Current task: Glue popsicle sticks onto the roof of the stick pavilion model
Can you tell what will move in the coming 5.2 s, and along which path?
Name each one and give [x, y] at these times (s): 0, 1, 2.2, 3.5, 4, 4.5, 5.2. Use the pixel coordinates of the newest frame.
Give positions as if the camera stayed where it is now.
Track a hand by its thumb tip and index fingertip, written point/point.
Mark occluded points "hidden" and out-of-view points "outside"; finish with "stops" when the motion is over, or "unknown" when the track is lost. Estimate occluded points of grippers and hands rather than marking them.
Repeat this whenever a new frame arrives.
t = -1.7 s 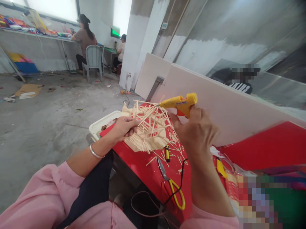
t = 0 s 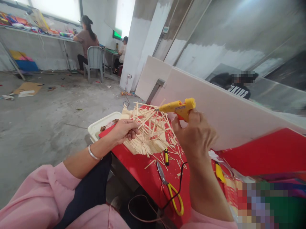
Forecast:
yellow hot glue gun: [180, 109] [180, 109] [179, 109] [181, 109] [181, 109] [181, 110] [191, 129]
thin wooden stick: [146, 120] [146, 119] [146, 118] [146, 119] [146, 119] [145, 120] [150, 133]
left hand: [141, 123]/[138, 130] [141, 123]/[138, 129] [141, 123]/[138, 129] [141, 125]/[140, 129] [141, 124]/[139, 129] [139, 123]/[138, 126] [143, 136]/[141, 139]
right hand: [178, 116]/[188, 109] [178, 117]/[187, 109] [178, 116]/[187, 109] [179, 117]/[186, 112] [178, 117]/[186, 111] [175, 118]/[186, 112] [186, 142]/[189, 143]

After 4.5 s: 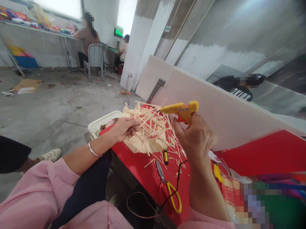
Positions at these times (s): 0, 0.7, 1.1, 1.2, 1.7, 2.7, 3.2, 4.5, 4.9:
yellow hot glue gun: [182, 111] [190, 129] [239, 209] [201, 192] [190, 184] stops
thin wooden stick: [146, 119] [151, 132] [167, 173] [162, 171] [156, 169] [157, 168] [155, 166] hidden hidden
pair of wooden sticks: hidden hidden hidden hidden hidden [189, 147] hidden [161, 181] [150, 169]
clear plastic stick wrapper: hidden hidden hidden hidden hidden [185, 144] hidden [149, 182] [129, 218]
left hand: [140, 122]/[139, 126] [145, 135]/[142, 138] [164, 179]/[159, 182] [161, 177]/[156, 181] [157, 175]/[152, 177] [158, 173]/[152, 175] [158, 174]/[155, 166] [151, 192]/[149, 192] [138, 170]/[136, 174]
right hand: [176, 118]/[187, 113] [187, 142]/[190, 143] [227, 216]/[225, 215] [203, 205]/[201, 203] [194, 193]/[196, 188] [192, 154]/[191, 155] unknown

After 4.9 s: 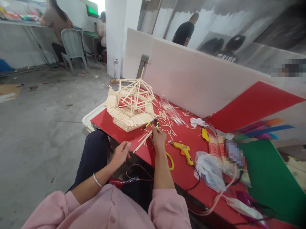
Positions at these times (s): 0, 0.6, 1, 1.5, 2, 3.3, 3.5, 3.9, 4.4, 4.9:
red and yellow scissors: [169, 160] [169, 160] [157, 151] [158, 152] [179, 152] [138, 91] stops
thin wooden stick: hidden [133, 140] [136, 149] [123, 132] [123, 101] [124, 100] [125, 100] [122, 103] stops
left hand: [132, 145]/[131, 149] [131, 149]/[128, 150] [134, 161]/[133, 162] [119, 137]/[121, 140] [116, 110]/[113, 115] [117, 107]/[122, 110] [118, 107]/[123, 110] [123, 103]/[125, 108] stops
right hand: [152, 125]/[152, 132] [155, 123]/[153, 127] [167, 161]/[166, 156] [165, 162]/[166, 150] [174, 156]/[178, 149] [147, 107]/[149, 96] [153, 106]/[149, 95] [155, 107]/[150, 96] [155, 106]/[150, 96] [154, 105]/[151, 95]

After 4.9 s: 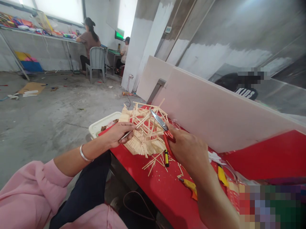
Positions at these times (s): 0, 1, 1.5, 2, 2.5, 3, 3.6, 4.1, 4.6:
red and yellow scissors: [164, 128] [164, 127] [165, 128] [164, 128] [164, 128] [164, 128] [171, 132] [165, 189] [172, 196]
black and yellow cutting pliers: [166, 158] [166, 158] [166, 158] [166, 158] [166, 158] [166, 158] [166, 158] [166, 158] [168, 152]
thin wooden stick: [136, 126] [136, 126] [137, 126] [137, 126] [137, 126] [139, 124] [143, 122] [162, 161] [163, 167]
left hand: [136, 126]/[138, 130] [136, 127]/[140, 130] [136, 127]/[139, 130] [136, 126]/[138, 131] [136, 127]/[138, 131] [137, 127]/[138, 131] [137, 128]/[136, 131] [152, 171]/[150, 175] [154, 176]/[151, 183]
right hand: [169, 135]/[166, 123] [170, 134]/[166, 122] [170, 135]/[167, 122] [170, 135]/[166, 123] [170, 136]/[166, 123] [170, 135]/[166, 123] [169, 138]/[173, 126] [164, 196]/[167, 186] [164, 150]/[164, 150]

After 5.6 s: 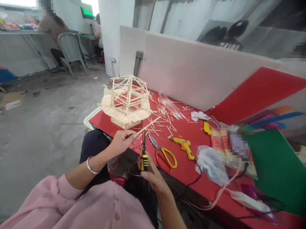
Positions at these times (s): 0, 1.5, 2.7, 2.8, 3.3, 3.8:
black and yellow cutting pliers: [144, 156] [142, 159] [155, 156] [154, 158] [141, 134] [141, 135]
thin wooden stick: [148, 126] [150, 139] [146, 133] [141, 136] [128, 134] [133, 137]
left hand: [138, 135]/[136, 142] [137, 144]/[131, 152] [146, 138]/[150, 133] [142, 136]/[144, 137] [131, 135]/[132, 133] [134, 139]/[135, 138]
right hand: [141, 172]/[139, 150] [136, 174]/[137, 151] [161, 167]/[143, 160] [166, 171]/[142, 163] [141, 138]/[151, 133] [167, 161]/[172, 148]

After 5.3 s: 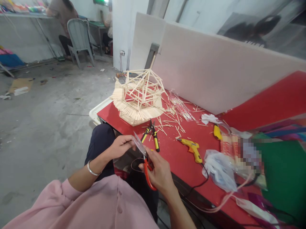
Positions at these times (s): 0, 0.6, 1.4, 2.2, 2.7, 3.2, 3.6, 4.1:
yellow hot glue gun: [192, 147] [192, 147] [192, 147] [192, 147] [203, 148] [206, 99] [189, 73] [177, 64]
red and yellow scissors: [145, 157] [147, 157] [168, 150] stops
thin wooden stick: [134, 141] [135, 143] [134, 129] [130, 102] [135, 100] [134, 89] [138, 85] [138, 86]
left hand: [136, 141]/[135, 148] [139, 143]/[135, 150] [137, 118]/[135, 118] [129, 110]/[127, 116] [132, 108]/[130, 115] [130, 94]/[127, 102] [132, 93]/[131, 97] [131, 94]/[131, 97]
right hand: [141, 163]/[143, 146] [142, 162]/[145, 149] [133, 143]/[129, 139] [171, 132]/[169, 132] [203, 151]/[200, 155] [194, 111]/[199, 117] [175, 86]/[191, 84] [169, 75]/[186, 64]

